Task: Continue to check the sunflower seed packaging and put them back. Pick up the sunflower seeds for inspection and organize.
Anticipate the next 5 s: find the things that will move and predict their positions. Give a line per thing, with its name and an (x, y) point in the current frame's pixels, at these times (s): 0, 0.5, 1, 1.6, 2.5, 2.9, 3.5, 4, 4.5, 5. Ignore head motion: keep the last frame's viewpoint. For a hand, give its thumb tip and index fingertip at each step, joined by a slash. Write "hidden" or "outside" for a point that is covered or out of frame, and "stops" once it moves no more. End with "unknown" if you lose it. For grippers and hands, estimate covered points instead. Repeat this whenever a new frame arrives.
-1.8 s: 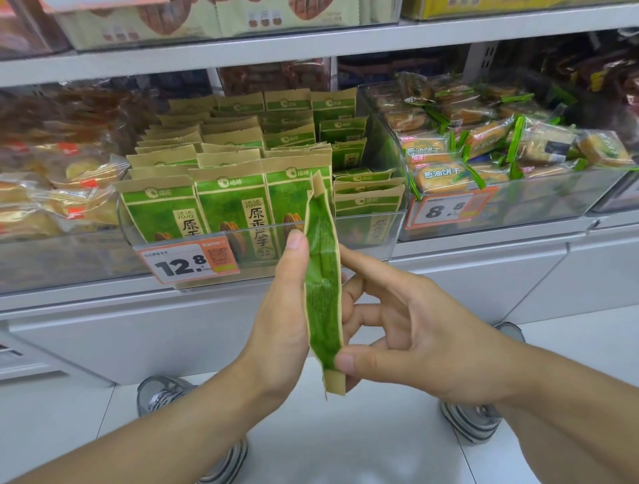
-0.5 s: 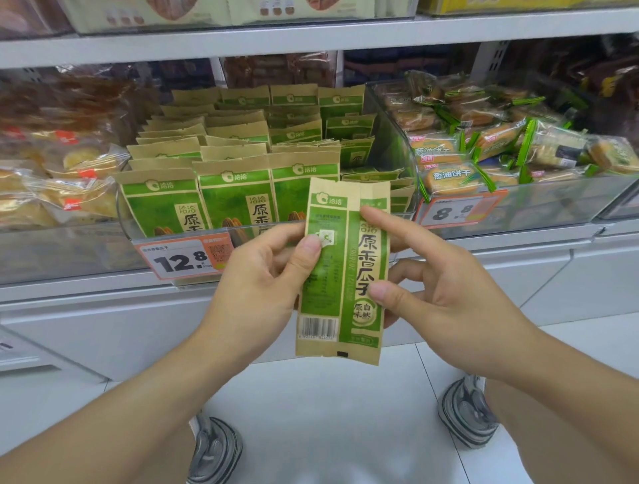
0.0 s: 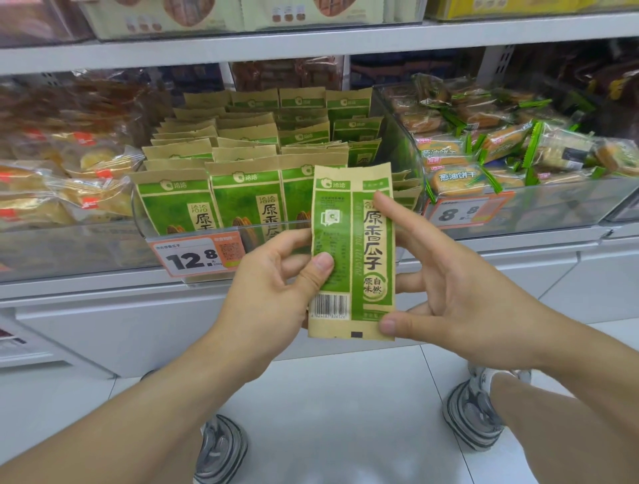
green sunflower seed packet: (351, 253) (353, 239) (359, 248) (524, 83) (382, 141) (368, 151) (371, 160) stops
green sunflower seed packet: (356, 130) (356, 130) (356, 130) (356, 130) (356, 130) (356, 130) (356, 130) (362, 134) (400, 88) (358, 310)
left hand: (330, 257)/(335, 235) (329, 254)/(310, 204) (369, 276)/(371, 291) (370, 219)/(349, 162) (370, 220)/(372, 166) (369, 220)/(372, 166) (368, 218)/(372, 167) (367, 214)/(366, 165) (355, 197)/(326, 139) (340, 263)/(347, 271)
right hand: (381, 325)/(376, 194) (386, 309)/(418, 169) (378, 284)/(406, 192) (527, 109)/(557, 87) (396, 143)/(387, 129) (369, 147)/(367, 145) (372, 113)/(364, 89) (369, 136)/(361, 130) (461, 78)/(459, 54) (396, 255)/(391, 264)

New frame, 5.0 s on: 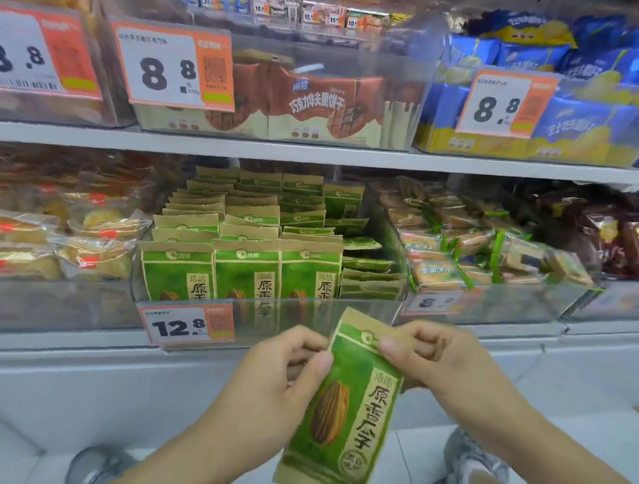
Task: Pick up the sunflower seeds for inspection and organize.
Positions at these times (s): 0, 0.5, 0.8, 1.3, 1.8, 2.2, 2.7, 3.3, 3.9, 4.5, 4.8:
green sunflower seed packet: (344, 401) (354, 400) (353, 383) (336, 355) (339, 377) (372, 434) (368, 436) (400, 358) (395, 366) (373, 412) (348, 412)
left hand: (329, 350)/(336, 358) (339, 376)/(338, 374) (334, 361)/(334, 358) (312, 336)/(318, 338) (304, 316)/(312, 341) (352, 360)/(346, 386) (345, 349)/(335, 375) (394, 420)/(378, 442) (443, 473)/(381, 443) (347, 372)/(352, 376) (333, 352)/(342, 343)
right hand: (383, 348)/(377, 353) (374, 367)/(359, 361) (371, 399)/(361, 360) (379, 420)/(366, 316) (358, 422)/(349, 328) (363, 359)/(359, 384) (370, 362)/(356, 390) (425, 316)/(398, 326) (396, 331)/(388, 313) (405, 338)/(377, 354) (390, 344)/(374, 365)

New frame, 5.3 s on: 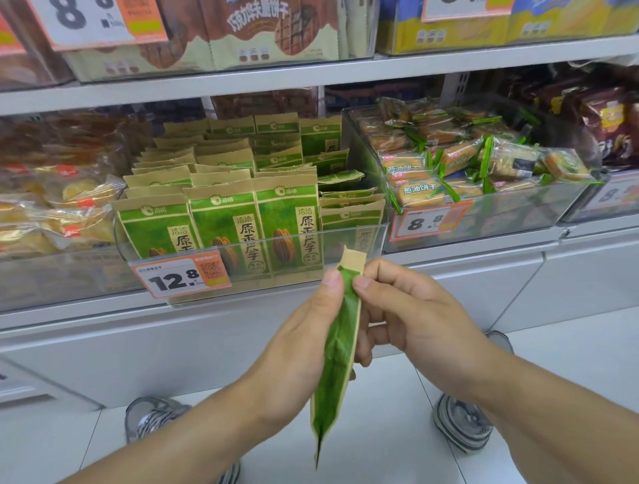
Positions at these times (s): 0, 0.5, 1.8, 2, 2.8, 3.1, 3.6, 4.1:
green sunflower seed packet: (337, 354) (324, 332) (292, 305) (315, 314) (330, 292) (322, 291) (327, 287) (324, 284)
left hand: (337, 268)/(375, 337) (315, 257)/(347, 274) (259, 241)/(328, 270) (314, 246)/(343, 262) (312, 274)/(328, 274) (301, 276)/(318, 271) (301, 273)/(320, 282) (299, 268)/(302, 241)
right hand: (353, 282)/(354, 308) (319, 349)/(326, 303) (300, 408)/(301, 273) (296, 430)/(314, 257) (338, 333)/(336, 241) (339, 370)/(328, 240) (339, 363)/(333, 237) (333, 357)/(363, 214)

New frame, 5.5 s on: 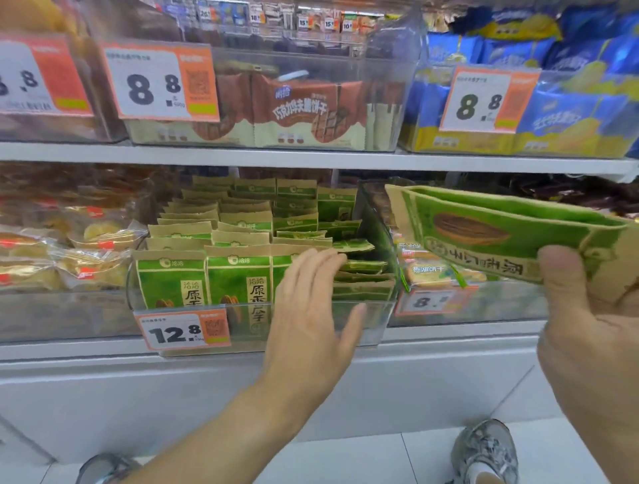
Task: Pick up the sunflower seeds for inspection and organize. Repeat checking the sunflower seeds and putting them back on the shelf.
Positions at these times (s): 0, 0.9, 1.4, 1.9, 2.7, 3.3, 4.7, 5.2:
green sunflower seed packet: (504, 237) (368, 277) (364, 294) stops
green sunflower seed packet: (336, 205) (336, 205) (336, 205) (337, 197) (420, 221) (352, 385) (330, 341) (336, 350)
left hand: (361, 301)/(344, 258) (352, 305)/(344, 268) (348, 282)/(345, 257) (357, 296)/(353, 267) (344, 285)/(308, 224) (337, 382)/(342, 375) (318, 351)/(321, 336) (299, 315)/(326, 324)
right hand: (559, 247)/(542, 269) (407, 271)/(398, 260) (376, 229)/(375, 237) (349, 192)/(356, 185) (496, 190)/(507, 187) (378, 333)/(380, 346) (381, 414)/(356, 313) (370, 383)/(363, 304)

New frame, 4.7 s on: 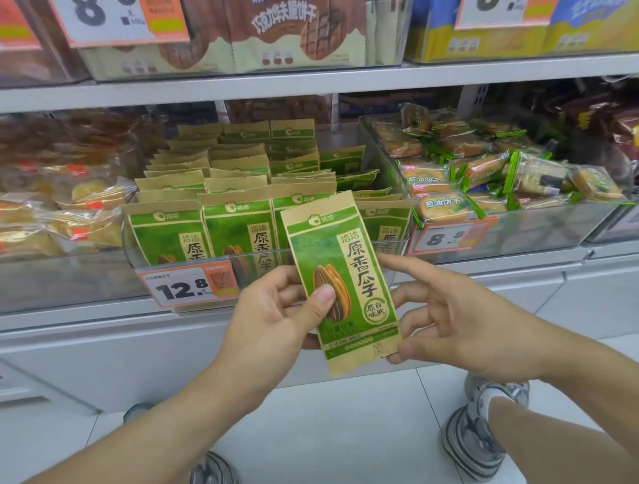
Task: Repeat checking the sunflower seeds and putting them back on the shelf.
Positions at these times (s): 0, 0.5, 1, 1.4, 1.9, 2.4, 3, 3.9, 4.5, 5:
green sunflower seed packet: (341, 283) (348, 291) (365, 344) (373, 348) (375, 341) (399, 285) (396, 294) (366, 293) (334, 360) (334, 354)
left hand: (328, 293)/(331, 279) (305, 257)/(336, 265) (359, 293)/(344, 302) unknown
right hand: (398, 350)/(366, 252) (386, 320)/(374, 240) (365, 302)/(344, 268) (372, 291)/(337, 292) (378, 288)/(338, 299) (407, 243)/(377, 245) (398, 245)/(380, 247) (389, 284)/(382, 273) (350, 316)/(355, 326) (334, 353)/(344, 310)

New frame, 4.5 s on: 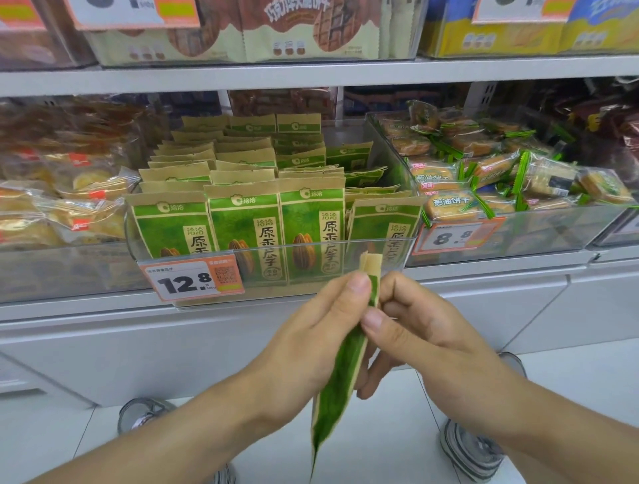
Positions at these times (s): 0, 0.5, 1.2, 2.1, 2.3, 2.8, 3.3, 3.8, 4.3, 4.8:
green sunflower seed packet: (344, 359) (343, 353) (340, 343) (334, 339) (333, 338) (345, 324) (355, 306) (415, 260) (404, 275) (410, 223)
left hand: (373, 270)/(401, 314) (352, 259)/(386, 311) (329, 252)/(363, 262) (322, 244)/(359, 288) (321, 247)/(366, 302) (320, 259)/(343, 274) (347, 303)/(352, 285) (372, 272)/(414, 244) (381, 303)/(375, 240) (363, 247)/(368, 211)
right hand: (360, 314)/(364, 324) (344, 351)/(353, 308) (337, 412)/(332, 300) (341, 406)/(323, 295) (328, 419)/(331, 283) (374, 315)/(365, 285) (382, 345)/(365, 283) (413, 294)/(411, 255) (432, 307)/(405, 276) (421, 227)/(420, 203)

